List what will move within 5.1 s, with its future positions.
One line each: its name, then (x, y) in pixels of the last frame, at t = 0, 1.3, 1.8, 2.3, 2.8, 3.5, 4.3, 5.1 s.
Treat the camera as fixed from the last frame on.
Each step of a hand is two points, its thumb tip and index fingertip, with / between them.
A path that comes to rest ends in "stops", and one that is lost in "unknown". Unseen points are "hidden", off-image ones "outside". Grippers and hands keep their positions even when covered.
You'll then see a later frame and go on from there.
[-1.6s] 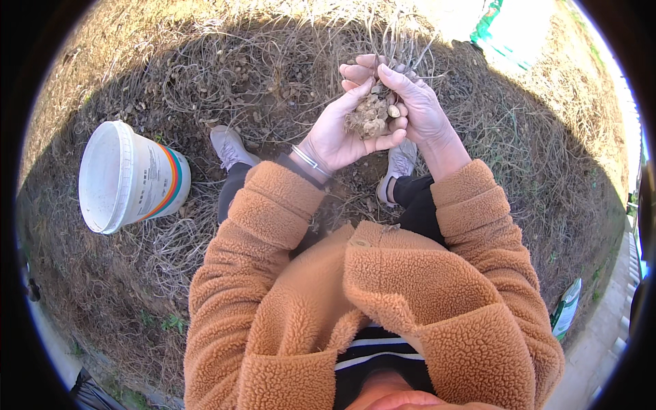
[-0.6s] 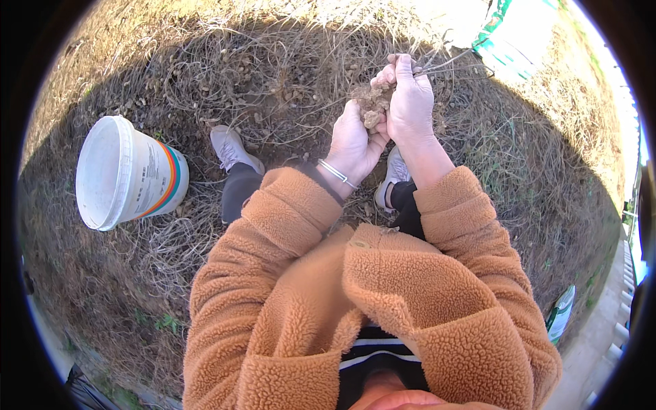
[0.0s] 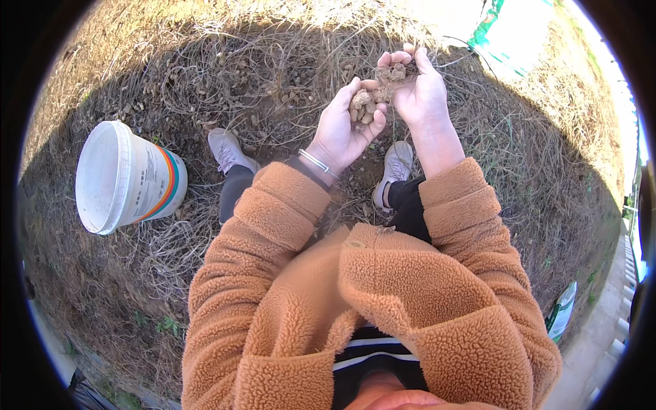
dried peanut plant: (396, 74) (443, 80) (533, 160) (491, 254) hidden hidden hidden hidden
dried peanut plant: hidden hidden hidden hidden hidden hidden (403, 111) (371, 93)
handful of peanuts: (362, 107) (94, 166) hidden hidden hidden hidden hidden hidden
left hand: (353, 79)/(374, 87) (72, 171)/(88, 162) (229, 74)/(232, 64) (285, 83)/(286, 79) (285, 72)/(290, 65) (273, 88)/(285, 81) (364, 118)/(358, 106) (343, 79)/(371, 79)
right hand: (426, 51)/(410, 51) (455, 55)/(437, 51) (541, 136)/(527, 134) (495, 243)/(490, 252) (390, 84)/(380, 83) (342, 114)/(358, 119) (392, 93)/(385, 100) (391, 58)/(357, 60)

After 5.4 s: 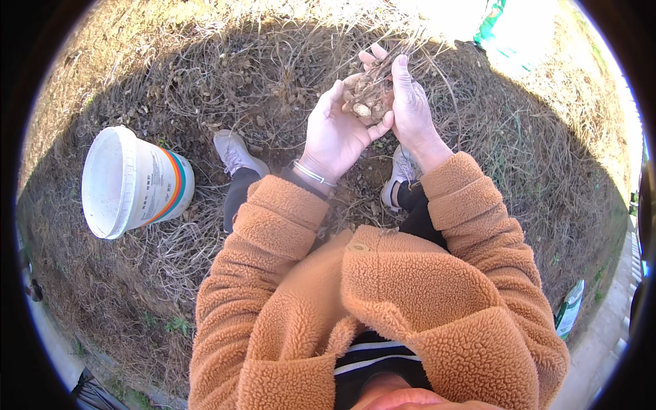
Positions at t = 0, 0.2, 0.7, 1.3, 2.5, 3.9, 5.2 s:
dried peanut plant: (375, 86) (368, 85) (362, 90) (377, 97) (396, 84) (513, 260) hidden
handful of peanuts: hidden hidden hidden hidden (370, 127) (96, 167) hidden
left hand: (338, 82)/(368, 79) (332, 78)/(358, 75) (338, 83)/(359, 81) (355, 89)/(366, 96) (375, 100)/(382, 103) (85, 163)/(90, 158) (259, 97)/(267, 88)
right hand: (405, 59)/(370, 52) (399, 59)/(368, 47) (371, 69)/(366, 62) (394, 59)/(373, 57) (430, 62)/(406, 64) (519, 251)/(516, 258) (343, 69)/(344, 69)

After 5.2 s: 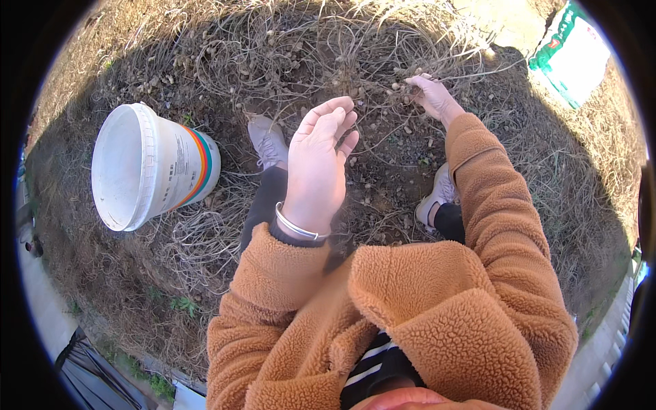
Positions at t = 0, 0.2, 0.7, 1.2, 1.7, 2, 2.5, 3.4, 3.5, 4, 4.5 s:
dried peanut plant: (414, 88) (443, 80) (533, 110) (507, 141) (513, 154) (505, 155) (502, 149) (499, 159) (501, 161) (500, 168) (504, 171)
handful of peanuts: hidden hidden hidden (453, 132) (457, 138) (461, 154) (471, 167) (488, 190) (487, 194) (474, 195) (461, 196)
left hand: (335, 111)/(343, 99) (353, 108)/(362, 100) (434, 114)/(441, 110) (452, 111)/(463, 103) (451, 111)/(458, 118) (463, 124)/(476, 132) (481, 147)/(490, 147) (475, 139)/(502, 166) (476, 143)/(504, 171) (479, 144)/(502, 166) (489, 161)/(488, 177)
right hand: (409, 77)/(409, 77) (438, 69)/(439, 71) (541, 91)/(534, 85) (511, 121)/(499, 104) (523, 116)/(507, 136) (514, 115)/(499, 143) (522, 109)/(498, 124) (540, 120)/(502, 133) (542, 123)/(503, 132) (552, 130)/(515, 147) (538, 109)/(528, 145)

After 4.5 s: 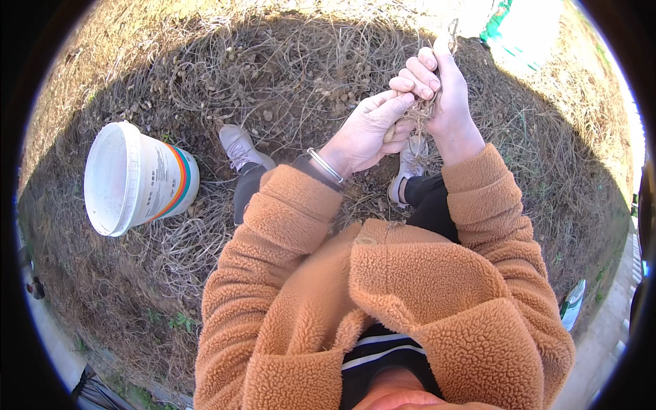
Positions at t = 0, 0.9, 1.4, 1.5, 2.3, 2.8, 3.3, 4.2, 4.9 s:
dried peanut plant: hidden hidden hidden hidden (433, 28) (417, 66) (363, 88) (377, 100) (397, 86)
handful of peanuts: (390, 133) (229, 104) (241, 105) (247, 107) hidden hidden hidden hidden (353, 86)
left hand: (406, 94)/(410, 109) (212, 84)/(225, 78) (224, 85)/(238, 80) (227, 87)/(243, 83) (317, 74)/(331, 72) (368, 80)/(373, 78) (327, 51)/(336, 63) (350, 66)/(354, 86) (345, 55)/(363, 63)
right hand: (443, 39)/(439, 69) (542, 228)/(546, 230) (336, 80)/(355, 78) (335, 82)/(351, 82) (434, 7)/(429, 9) (419, 51)/(415, 68) (372, 94)/(381, 101) (377, 82)/(370, 73) (404, 59)/(394, 60)

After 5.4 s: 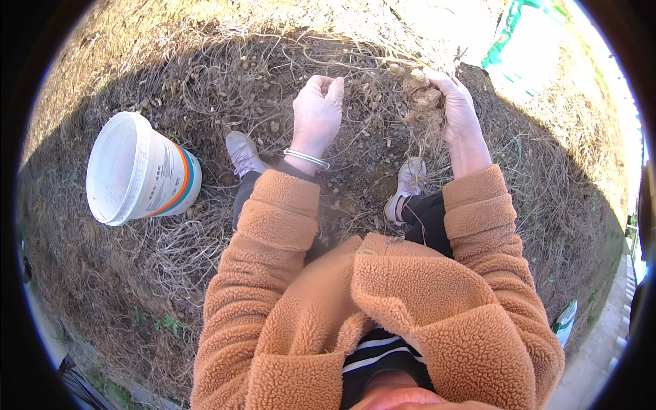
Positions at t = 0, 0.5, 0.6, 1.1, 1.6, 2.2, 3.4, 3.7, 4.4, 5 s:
dried peanut plant: (423, 96) (443, 97) (442, 95) (450, 90) (407, 99) (388, 161) (452, 98) (436, 95) (398, 90) (394, 87)
handful of peanuts: (342, 91) (318, 81) (327, 87) (322, 99) hidden hidden (117, 149) hidden hidden hidden
left hand: (342, 81)/(339, 89) (312, 64)/(327, 68) (322, 68)/(340, 73) (328, 78)/(345, 67) (351, 89)/(357, 81) (330, 93)/(332, 90) (107, 138)/(110, 128) (112, 145)/(97, 151) (362, 61)/(376, 67) (371, 69)/(368, 69)
right hand: (427, 72)/(423, 67) (460, 66)/(450, 64) (462, 66)/(450, 64) (467, 65)/(455, 63) (424, 73)/(391, 72) (390, 126)/(348, 143) (480, 71)/(453, 65) (456, 66)/(433, 66) (409, 74)/(421, 66) (393, 74)/(415, 67)

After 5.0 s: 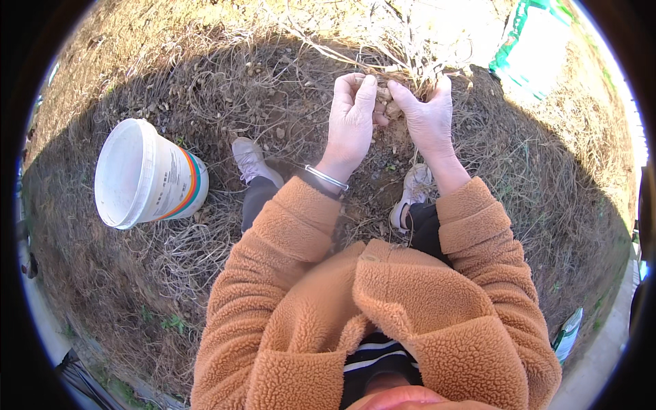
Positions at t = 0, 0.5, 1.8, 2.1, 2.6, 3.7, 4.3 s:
dried peanut plant: (394, 98) (395, 93) (407, 105) (408, 111) (408, 107) (395, 101) (403, 111)
handful of peanuts: hidden hidden (359, 105) (353, 108) (364, 106) (365, 115) (372, 112)
left hand: (370, 81)/(367, 79) (355, 75)/(354, 76) (359, 72)/(368, 80) (358, 77)/(365, 88) (355, 81)/(369, 86) (351, 87)/(363, 90) (373, 88)/(387, 98)
right hand: (393, 85)/(416, 76) (368, 87)/(402, 85) (415, 78)/(405, 80) (417, 80)/(410, 91) (417, 80)/(407, 79) (380, 92)/(395, 74) (416, 79)/(404, 85)

